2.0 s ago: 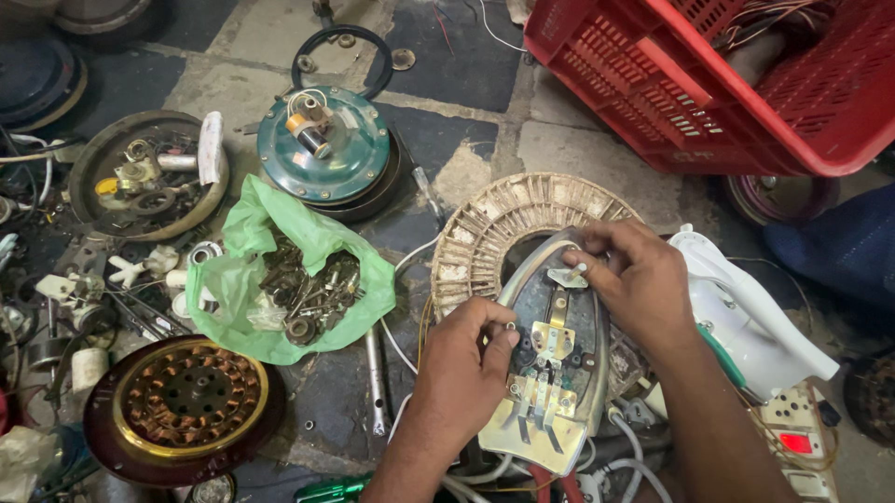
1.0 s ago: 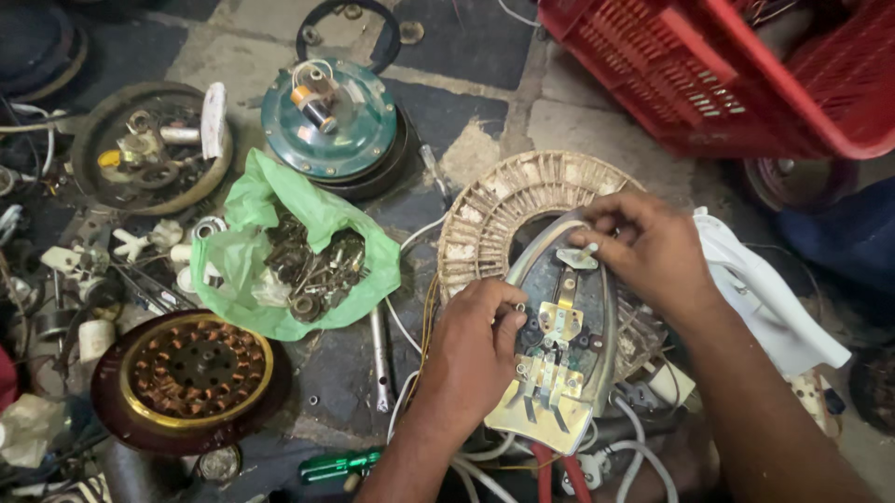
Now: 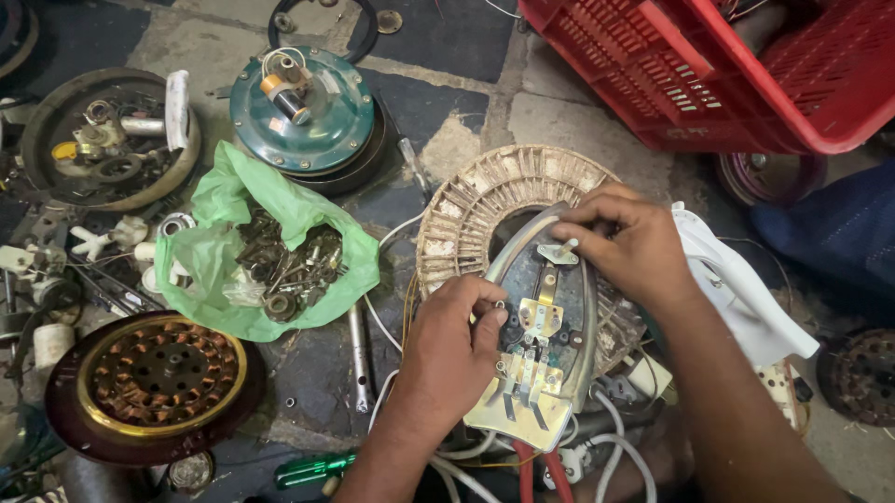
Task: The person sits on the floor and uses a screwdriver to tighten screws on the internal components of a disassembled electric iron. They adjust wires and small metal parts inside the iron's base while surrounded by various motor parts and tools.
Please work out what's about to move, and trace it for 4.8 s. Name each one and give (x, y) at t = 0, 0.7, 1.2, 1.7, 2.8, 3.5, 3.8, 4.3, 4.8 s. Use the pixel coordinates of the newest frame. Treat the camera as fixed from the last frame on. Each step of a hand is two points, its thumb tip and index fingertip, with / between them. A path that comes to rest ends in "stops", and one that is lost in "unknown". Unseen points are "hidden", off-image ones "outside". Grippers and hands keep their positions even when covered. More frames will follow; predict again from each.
electric iron base plate: (537, 330) (536, 330) (536, 330) (535, 330) (533, 331) (548, 324) (531, 268) (566, 299) (558, 304)
left hand: (500, 315)/(496, 296) (496, 326)/(492, 307) (497, 329)/(502, 307) (486, 317)/(503, 298) (505, 333)/(496, 294) (488, 281)/(505, 260) (628, 334)/(636, 308) (515, 246)/(511, 216) (514, 270)/(510, 252)
right hand: (554, 235)/(571, 225) (577, 209)/(586, 221) (572, 211)/(583, 223) (568, 213)/(581, 223) (560, 241)/(557, 218) (621, 190)/(624, 178) (681, 298)/(646, 283) (711, 317)/(692, 311) (622, 315)/(626, 285)

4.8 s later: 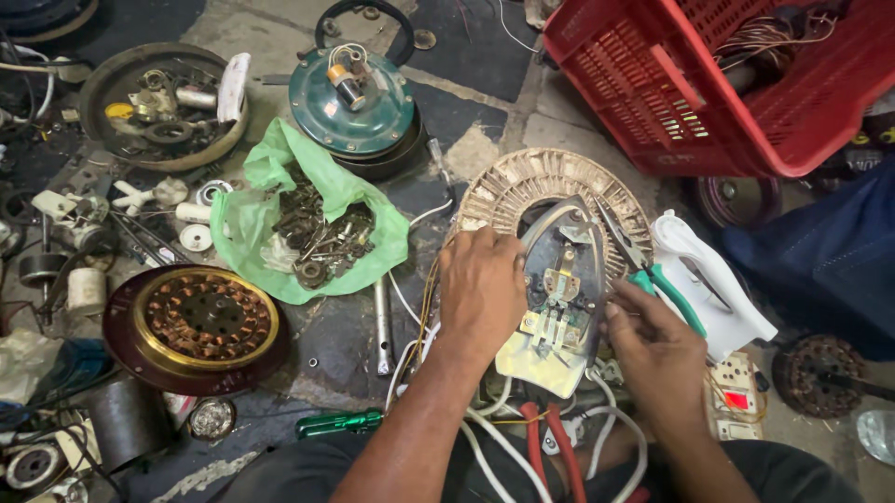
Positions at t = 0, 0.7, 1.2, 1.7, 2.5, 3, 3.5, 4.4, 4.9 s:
left hand: (521, 264)/(518, 249) (513, 268)/(513, 255) (510, 268)/(512, 256) (512, 270)/(512, 257) (517, 277)/(517, 259) (520, 270)/(521, 253) (492, 283)/(508, 257) (507, 287)/(512, 286) (505, 286)/(504, 278)
right hand: (611, 313)/(615, 288) (585, 321)/(586, 304) (579, 324)/(586, 301) (581, 321)/(583, 304) (579, 304)/(592, 304) (604, 304)/(600, 301) (574, 324)/(577, 307) (569, 321)/(571, 309) (584, 224)/(582, 202)

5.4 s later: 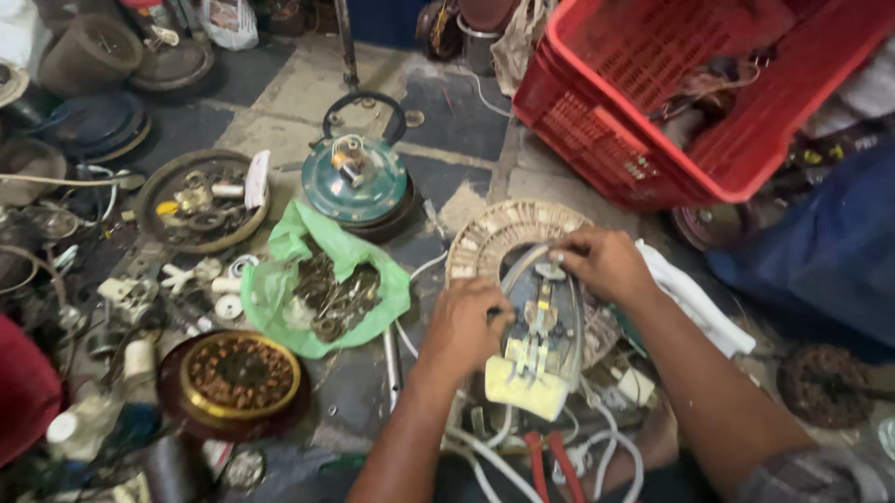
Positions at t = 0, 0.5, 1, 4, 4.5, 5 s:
yellow test wires with plug: hidden (431, 349) (425, 328) (410, 366) (478, 463) (466, 439)
left hand: (509, 317)/(506, 311) (407, 328)/(404, 310) (453, 389)/(444, 384) (405, 372)/(417, 375) (463, 453)/(478, 460) (450, 445)/(453, 432)
right hand: (546, 251)/(548, 239) outside/(523, 456) outside/(515, 467) (841, 443)/(862, 426) (528, 446)/(506, 465) (505, 476)/(506, 483)

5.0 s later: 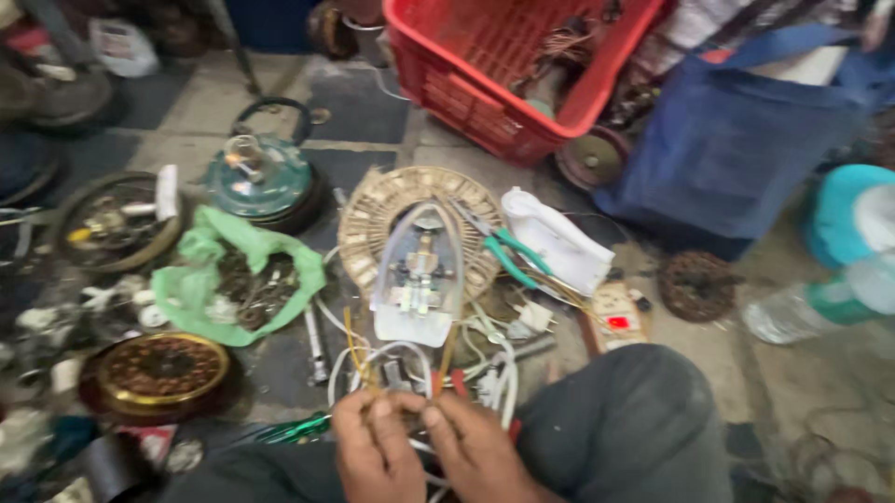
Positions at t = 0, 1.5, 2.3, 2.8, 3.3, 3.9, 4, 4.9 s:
yellow test wires with plug: (394, 391) (303, 380) (428, 378) (371, 347) (394, 348) (398, 346) (397, 346) (386, 335)
left hand: (379, 399)/(382, 388) (289, 398)/(292, 386) (447, 398)/(444, 393) (348, 370)/(357, 360) (384, 376)/(387, 374) (393, 370)/(394, 369) (395, 370)/(396, 369) (396, 348)/(397, 349)
right hand: (431, 415)/(435, 422) (630, 285)/(640, 288) (476, 392)/(458, 388) (524, 300)/(517, 290) (515, 326)/(508, 316) (507, 330)/(502, 320) (506, 330)/(501, 320) (506, 328)/(506, 313)

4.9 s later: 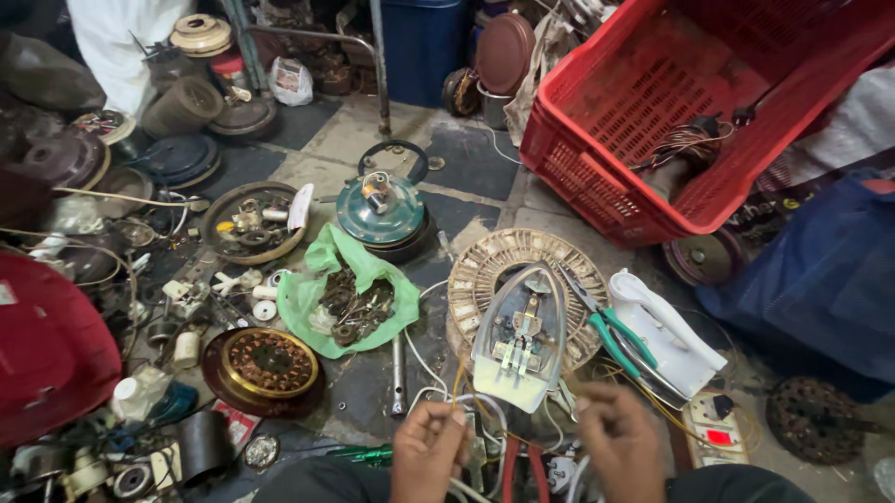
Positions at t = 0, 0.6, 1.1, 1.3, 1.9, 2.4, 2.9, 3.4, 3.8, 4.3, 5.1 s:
yellow test wires with plug: (459, 384) (437, 383) (452, 392) (454, 392) (459, 396) (460, 396) (459, 397) (446, 393) (430, 380) (386, 379) (364, 375)
left hand: (469, 401)/(470, 402) (462, 407)/(472, 412) (492, 437)/(501, 442) (498, 440)/(504, 443) (501, 445)/(507, 448) (500, 446)/(506, 449) (496, 443)/(499, 446) (472, 429)/(478, 429) (436, 407)/(443, 409) (387, 389)/(395, 392) (362, 371)/(371, 370)
right hand: (581, 409)/(583, 393) (584, 320)/(587, 298) (595, 297)/(589, 280) (583, 292)/(586, 279) (612, 286)/(580, 276) (601, 294)/(589, 281) (587, 290)/(574, 280) (565, 292)/(581, 282) (736, 348)/(753, 333) (690, 409)/(715, 401) (729, 392)/(765, 411)

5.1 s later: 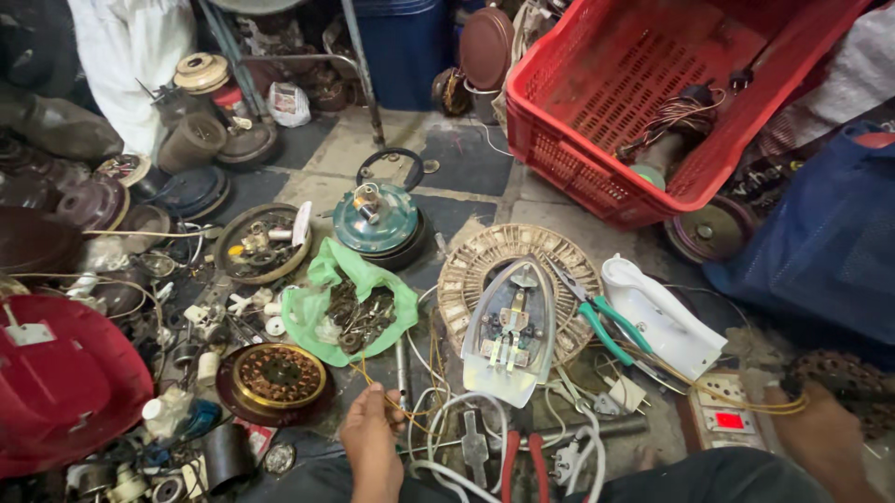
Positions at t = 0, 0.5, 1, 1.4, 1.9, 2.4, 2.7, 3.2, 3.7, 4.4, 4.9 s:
electric iron base plate: (510, 331) (510, 331) (513, 336) (543, 349) (535, 423) (484, 443) (499, 435) (512, 382) (465, 362) (491, 370) (501, 381)
yellow test wires with plug: (369, 380) (425, 390) (425, 390) (425, 390) (425, 390) hidden hidden hidden hidden hidden hidden
yellow-handled screwdriver: hidden hidden hidden hidden hidden outside outside outside outside (608, 416) (488, 390)
left hand: (373, 376)/(382, 374) (377, 373)/(317, 373) (466, 333)/(474, 345) (510, 371)/(519, 362) (463, 368)/(532, 335) (411, 380)/(449, 338) (424, 391)/(464, 343) (501, 392)/(514, 367) (488, 378)/(493, 365) (518, 378)/(530, 371) (539, 399)/(547, 381)
right hand: (752, 369)/(795, 386) (710, 343)/(711, 330) (557, 349)/(553, 349) (588, 344)/(559, 344) (602, 397)/(566, 408) (616, 460)/(591, 466) (646, 448)/(622, 445) (648, 342)/(620, 350) outside (649, 421)/(655, 388) (554, 388)/(554, 355)

